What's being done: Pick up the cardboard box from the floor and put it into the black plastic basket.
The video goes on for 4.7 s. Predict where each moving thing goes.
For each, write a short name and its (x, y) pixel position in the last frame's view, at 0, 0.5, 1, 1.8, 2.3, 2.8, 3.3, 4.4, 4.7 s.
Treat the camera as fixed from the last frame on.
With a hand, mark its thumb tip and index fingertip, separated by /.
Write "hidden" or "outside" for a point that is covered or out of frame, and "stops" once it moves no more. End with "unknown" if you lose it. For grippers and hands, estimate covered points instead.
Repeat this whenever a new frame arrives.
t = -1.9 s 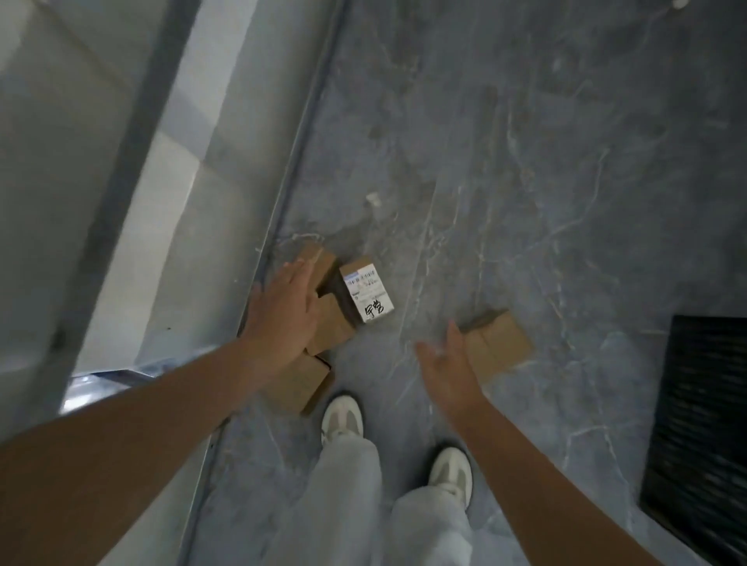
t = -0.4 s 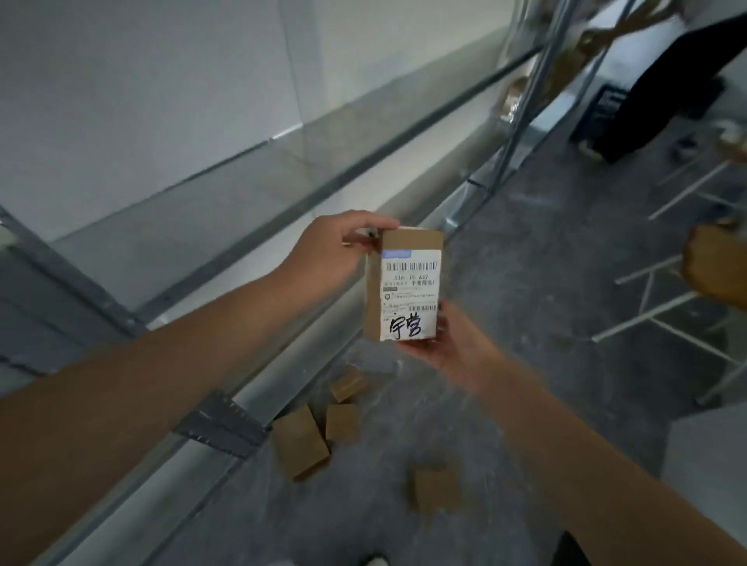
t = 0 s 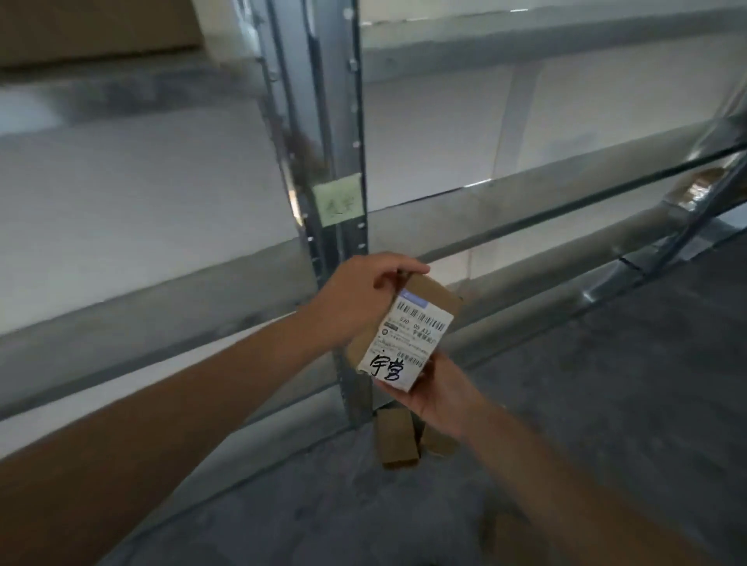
small cardboard box with white and blue label and black handwriting: (405, 333) outside hidden hidden outside outside outside outside outside
left hand: (395, 287)/(429, 271) outside unknown
right hand: (413, 341)/(391, 343) outside outside outside outside outside outside outside outside

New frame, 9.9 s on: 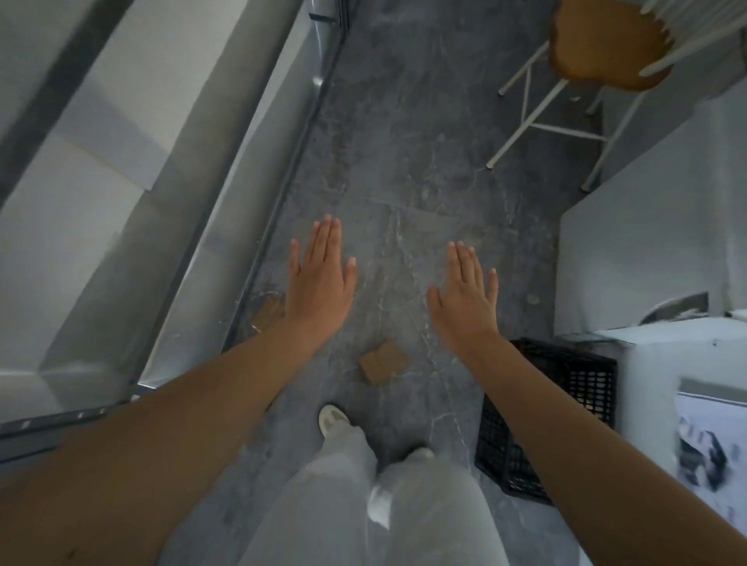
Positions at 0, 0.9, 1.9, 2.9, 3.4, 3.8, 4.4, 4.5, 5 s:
cardboard box with large printed white label: (383, 363) (382, 362) (256, 284) hidden hidden hidden hidden hidden hidden
left hand: (348, 257)/(331, 219) (355, 363)/(357, 372) (195, 300)/(210, 302) unknown
right hand: (436, 281)/(458, 241) (403, 357)/(410, 349) (276, 225)/(283, 249) unknown

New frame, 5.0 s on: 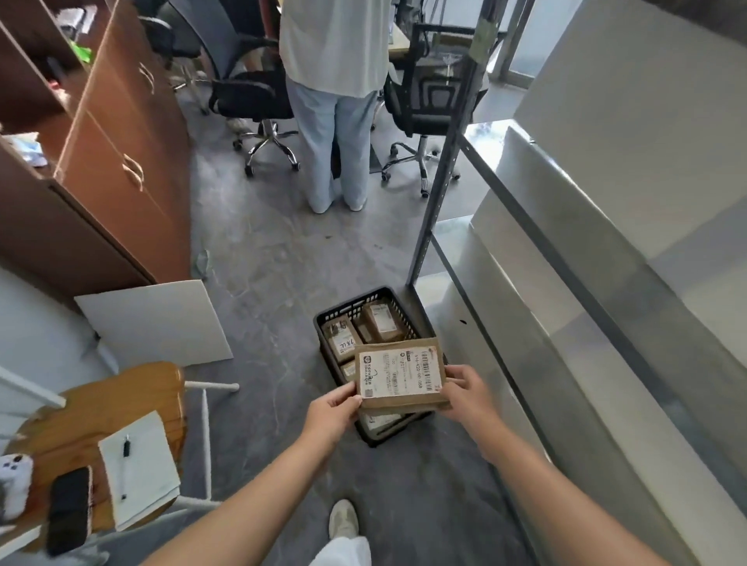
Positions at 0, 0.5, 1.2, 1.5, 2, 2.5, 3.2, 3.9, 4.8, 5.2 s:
cardboard box with large printed white label: (399, 375) (411, 333) (414, 345) (410, 361) (409, 370) (404, 369) (406, 357) (423, 269) hidden hidden
left hand: (358, 403)/(357, 386) (378, 336)/(389, 320) (401, 316)/(404, 309) (395, 331)/(399, 326) (397, 343)/(396, 336) (396, 351)/(393, 348) (388, 357)/(391, 355) (425, 165)/(426, 138) outside outside
right hand: (442, 387)/(437, 372) (435, 347)/(439, 338) (427, 347)/(434, 345) (413, 363)/(420, 364) (412, 366)/(418, 370) (409, 358)/(417, 356) (404, 352)/(412, 347) (444, 180)/(459, 151) outside outside

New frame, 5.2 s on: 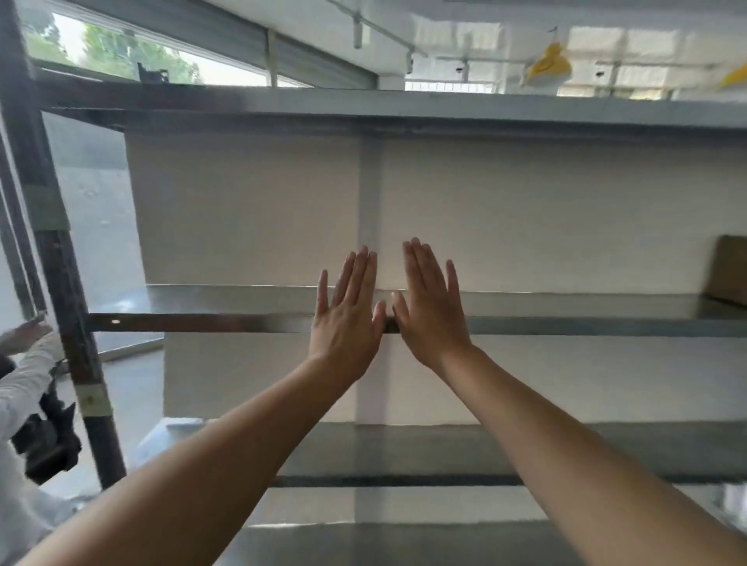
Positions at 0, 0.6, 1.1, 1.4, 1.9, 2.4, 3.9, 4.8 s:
left hand: (380, 299)/(366, 253) outside outside outside outside outside outside outside
right hand: (397, 289)/(410, 246) outside unknown

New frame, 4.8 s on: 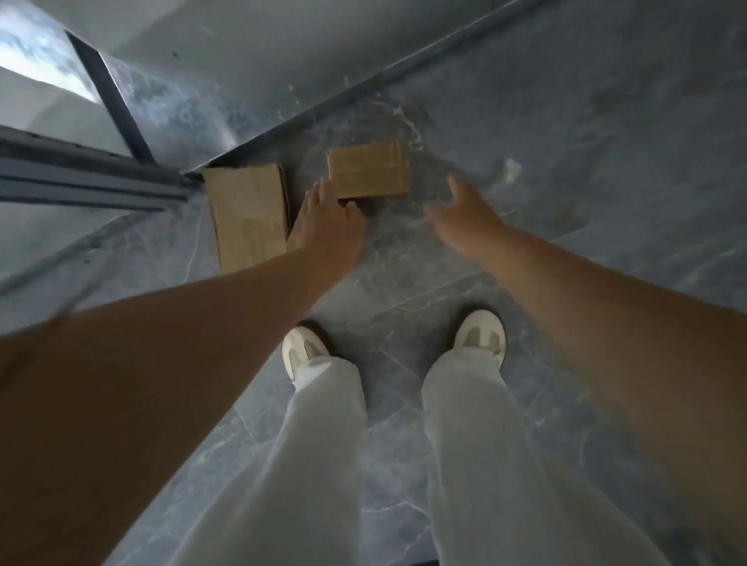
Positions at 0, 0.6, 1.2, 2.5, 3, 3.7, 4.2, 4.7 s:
small cardboard box with scribbled white and yellow label: (368, 169) (378, 168) hidden hidden hidden hidden hidden outside
left hand: (348, 200)/(333, 180) (324, 180)/(338, 169) unknown
right hand: (429, 204)/(453, 174) (440, 179)/(437, 170) unknown

